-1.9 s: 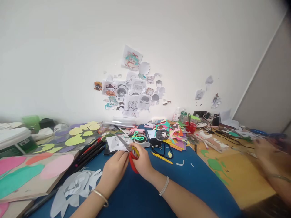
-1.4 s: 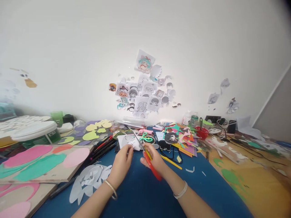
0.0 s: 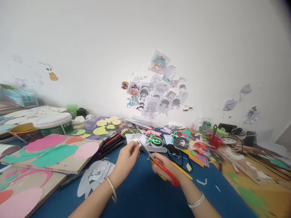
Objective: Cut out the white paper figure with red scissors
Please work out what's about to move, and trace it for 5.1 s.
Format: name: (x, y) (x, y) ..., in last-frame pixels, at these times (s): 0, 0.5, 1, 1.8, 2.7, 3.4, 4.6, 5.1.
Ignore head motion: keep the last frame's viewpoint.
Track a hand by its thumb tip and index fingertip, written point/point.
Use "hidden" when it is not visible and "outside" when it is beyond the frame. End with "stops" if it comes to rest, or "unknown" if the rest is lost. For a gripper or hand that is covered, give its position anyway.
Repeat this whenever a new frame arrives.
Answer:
red and yellow scissors: (156, 162) (155, 162) (155, 161) (154, 160) (155, 171) stops
white paper sheet: (140, 140) (141, 142) (142, 143) (147, 144) (151, 157) stops
left hand: (140, 146)/(139, 152) (141, 147)/(140, 154) (144, 147)/(142, 151) (141, 146)/(136, 140) (138, 160)/(140, 154) (138, 159)/(141, 156) stops
right hand: (152, 165)/(148, 161) (152, 165)/(148, 161) (152, 164)/(148, 160) (157, 164)/(147, 164) (161, 176)/(146, 177) (161, 180)/(146, 175) (160, 179)/(145, 174) (157, 180)/(145, 175)

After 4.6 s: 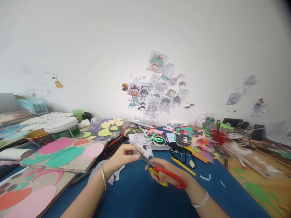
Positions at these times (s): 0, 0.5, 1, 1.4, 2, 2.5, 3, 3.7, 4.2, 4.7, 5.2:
red and yellow scissors: (156, 168) (156, 169) (156, 169) (156, 169) (156, 160) (155, 162) (157, 158) (156, 158) (159, 157) (163, 152) (162, 153)
white paper sheet: (147, 153) (147, 153) (147, 153) (147, 153) (147, 153) (147, 153) (147, 153) (147, 153) (147, 153) (157, 153) (160, 150)
small white paper cutout: (138, 154) (138, 155) (138, 156) (137, 155) (140, 142) (140, 143) (134, 150) (110, 165) hidden hidden hidden
left hand: (140, 157)/(143, 154) (140, 158)/(143, 155) (140, 159)/(143, 156) (139, 158)/(144, 155) (141, 145)/(138, 150) (143, 145)/(140, 155) (136, 152)/(130, 161) (115, 166)/(104, 170) (120, 153)/(114, 162) (151, 156)/(151, 158) (153, 151)/(150, 149)
right hand: (159, 175)/(146, 171) (157, 176)/(147, 172) (158, 178)/(147, 172) (157, 178)/(147, 171) (157, 167)/(149, 160) (156, 167)/(147, 162) (156, 160)/(150, 160) (154, 160)/(151, 161) (153, 159)/(153, 155) (158, 151)/(159, 145) (157, 152)/(158, 143)

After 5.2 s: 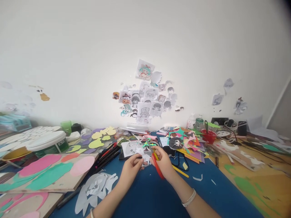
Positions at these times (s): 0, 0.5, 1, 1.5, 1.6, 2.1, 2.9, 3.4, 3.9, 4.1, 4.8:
red and yellow scissors: (154, 159) (154, 158) (155, 159) (155, 159) (155, 159) (146, 171) (146, 170) (146, 170) (146, 169) (146, 169) (148, 168)
white paper sheet: (145, 158) (146, 170) (151, 174) (132, 149) (131, 146) (124, 146) (123, 150) (122, 150) (126, 149) (129, 149) (134, 150)
left hand: (145, 158)/(143, 156) (136, 154)/(138, 148) (145, 167)/(143, 176) (135, 152)/(133, 156) (129, 149)/(128, 153) (125, 149)/(122, 152) (131, 151)/(128, 155) (131, 151)/(128, 155) (134, 153)/(133, 163) (132, 153)/(129, 164) (134, 154)/(134, 162)
right hand: (149, 159)/(150, 149) (151, 166)/(148, 153) (152, 161)/(150, 150) unknown

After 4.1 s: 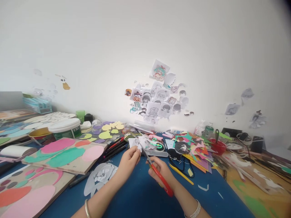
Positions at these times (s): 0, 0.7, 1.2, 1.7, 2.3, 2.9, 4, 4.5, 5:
white paper sheet: (142, 144) (145, 145) (148, 146) (148, 147) (147, 148) (149, 149) (141, 165) stops
left hand: (141, 149)/(137, 158) (143, 150)/(141, 158) (142, 149)/(141, 159) (141, 150)/(137, 161) (141, 151)/(134, 160) (143, 150)/(136, 159) (140, 148)/(139, 155) (135, 143)/(139, 143) (135, 143)/(141, 148)

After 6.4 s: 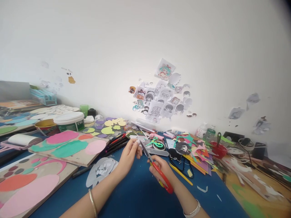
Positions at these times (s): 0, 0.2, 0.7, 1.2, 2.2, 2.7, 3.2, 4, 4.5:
red and yellow scissors: (153, 164) (153, 165) (153, 166) (154, 164) (155, 163) (159, 161) (157, 161) (155, 160) (152, 162)
white paper sheet: (140, 151) (142, 157) (137, 152) (139, 155) (148, 180) (148, 180) (147, 162) (148, 165) (146, 170)
left hand: (139, 142)/(140, 145) (137, 141)/(140, 145) (137, 140)/(139, 146) (137, 140)/(137, 139) (153, 166)/(149, 172) (150, 176)/(148, 178) (149, 156)/(147, 152) (151, 157)/(150, 158) (149, 158)/(149, 162)
right hand: (148, 166)/(148, 164) (149, 167)/(148, 166) (148, 168)/(147, 167) (149, 166)/(148, 164) (151, 165)/(149, 159) (154, 161)/(152, 154) unknown

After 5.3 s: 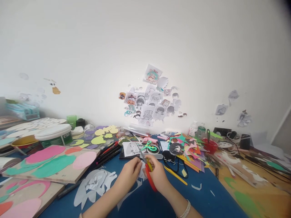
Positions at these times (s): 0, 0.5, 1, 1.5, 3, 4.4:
white paper sheet: (141, 174) (134, 163) (130, 162) (133, 165) (134, 165) (134, 157)
left hand: (141, 162)/(140, 169) (131, 153)/(130, 159) (128, 150)/(126, 157) (131, 152)/(128, 160) (135, 154)/(132, 162) (135, 154)/(133, 161)
right hand: (144, 171)/(143, 158) (143, 174)/(143, 163) (144, 173)/(142, 174) (142, 173)/(141, 173) (141, 173)/(141, 173) (141, 174)/(143, 171)

